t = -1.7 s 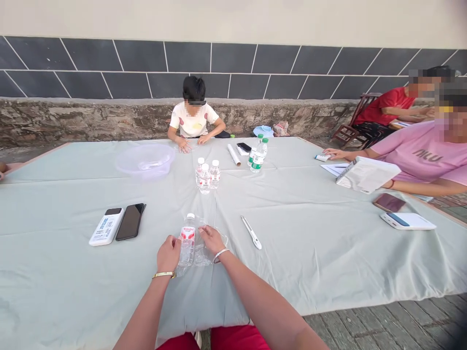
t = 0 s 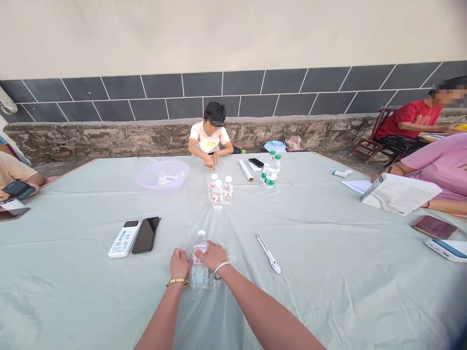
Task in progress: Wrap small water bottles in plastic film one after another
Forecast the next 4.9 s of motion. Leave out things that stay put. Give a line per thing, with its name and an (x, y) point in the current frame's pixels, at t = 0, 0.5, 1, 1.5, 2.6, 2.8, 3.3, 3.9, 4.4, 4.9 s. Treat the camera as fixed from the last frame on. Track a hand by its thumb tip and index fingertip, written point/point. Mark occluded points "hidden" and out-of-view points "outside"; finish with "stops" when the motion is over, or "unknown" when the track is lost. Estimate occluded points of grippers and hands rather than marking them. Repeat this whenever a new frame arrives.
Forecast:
small water bottle with red label: (200, 260) (205, 265) (233, 219) (232, 219) (232, 219) (232, 219) (232, 219) (200, 195) (204, 189) (204, 189)
clear plastic film piece: (198, 267) (188, 264) (179, 236) hidden (213, 268) (207, 267) (196, 267) (195, 274) (164, 194) (164, 181)
left hand: (182, 247)/(184, 257) (175, 249)/(174, 259) (184, 261)/(181, 262) unknown
right hand: (194, 249)/(202, 248) (205, 262)/(208, 249) (229, 224)/(236, 210) (209, 263)/(198, 258) (212, 277)/(204, 266) (218, 263)/(214, 257) (226, 249)/(228, 240) (198, 203)/(205, 198) (199, 220)/(201, 207) (197, 233)/(192, 225)

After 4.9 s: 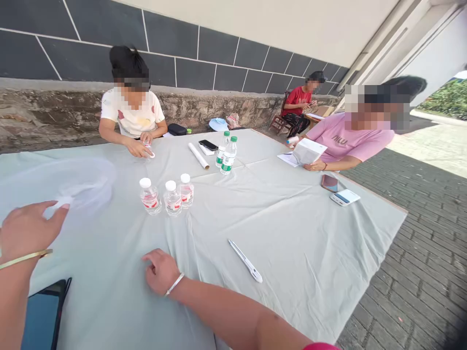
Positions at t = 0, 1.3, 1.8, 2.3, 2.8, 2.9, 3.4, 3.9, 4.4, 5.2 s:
left hand: (71, 207)/(59, 213) outside outside outside outside outside outside outside outside outside
right hand: (150, 274)/(139, 264) outside/(139, 343) outside/(138, 343) stops

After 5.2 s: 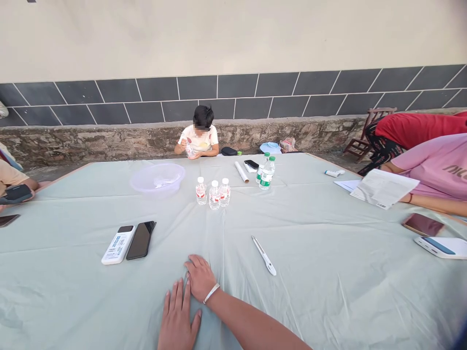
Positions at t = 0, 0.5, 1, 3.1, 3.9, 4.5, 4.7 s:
small water bottle with red label: (190, 149) (190, 149) (190, 149) (200, 227) (203, 273) (206, 274) (208, 275)
clear plastic film piece: (191, 151) (191, 151) (191, 151) (198, 232) (203, 277) (206, 279) (208, 279)
white utility knife: (265, 257) (265, 257) (265, 257) (265, 257) (267, 248) (216, 241) (221, 260)
left hand: (193, 306)/(190, 283) (192, 306)/(190, 283) (193, 307)/(189, 283) (185, 291)/(186, 278) (204, 294)/(201, 275) (207, 291)/(199, 271) (211, 290)/(202, 272)
right hand: (189, 275)/(183, 266) (189, 275)/(183, 266) (189, 275)/(183, 266) (216, 213)/(214, 211) (260, 261)/(258, 252) (224, 250)/(215, 246) (229, 268)/(218, 265)

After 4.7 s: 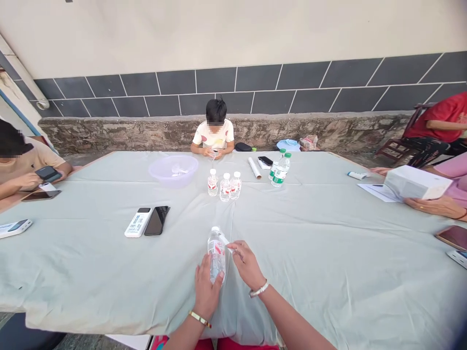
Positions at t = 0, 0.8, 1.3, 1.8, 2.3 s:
small water bottle with red label: (216, 255) (221, 256) (218, 255) (202, 256) (205, 255)
clear plastic film piece: (216, 258) (221, 259) (219, 256) (218, 251) (203, 250)
white utility knife: (228, 244) (269, 243) stops
left hand: (218, 270)/(210, 254) (217, 267)/(216, 253) (216, 258)/(213, 245) (199, 249)/(194, 241) (198, 243)/(198, 250)
right hand: (235, 252)/(226, 248) (228, 251)/(232, 243) (229, 252)/(226, 246) (247, 258)/(239, 256) (216, 241)/(213, 237)

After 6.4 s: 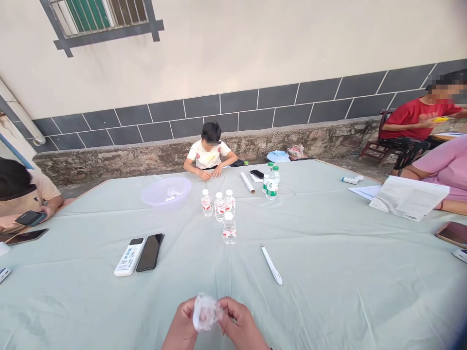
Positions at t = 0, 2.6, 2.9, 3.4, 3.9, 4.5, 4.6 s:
small water bottle with red label: (229, 229) (212, 220) (209, 202) (211, 198) stops
left hand: (211, 309)/(210, 318) (205, 285)/(207, 289) unknown
right hand: (214, 311)/(215, 321) (210, 230)/(217, 224) (206, 211)/(214, 209) (204, 224)/(205, 218) (213, 283)/(208, 279) (216, 287)/(207, 286) (216, 288)/(207, 286)

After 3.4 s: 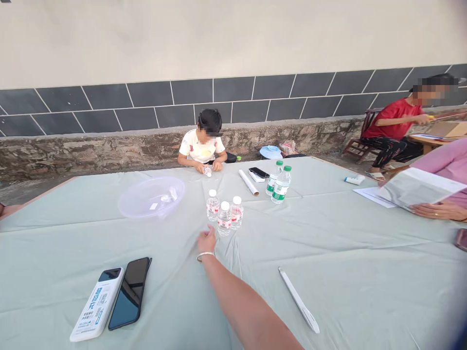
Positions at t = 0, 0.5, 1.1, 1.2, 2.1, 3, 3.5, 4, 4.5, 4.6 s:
right hand: (202, 240)/(202, 231) (223, 336)/(214, 330) (227, 345)/(215, 343) (227, 345)/(215, 344) (227, 348)/(215, 348) stops

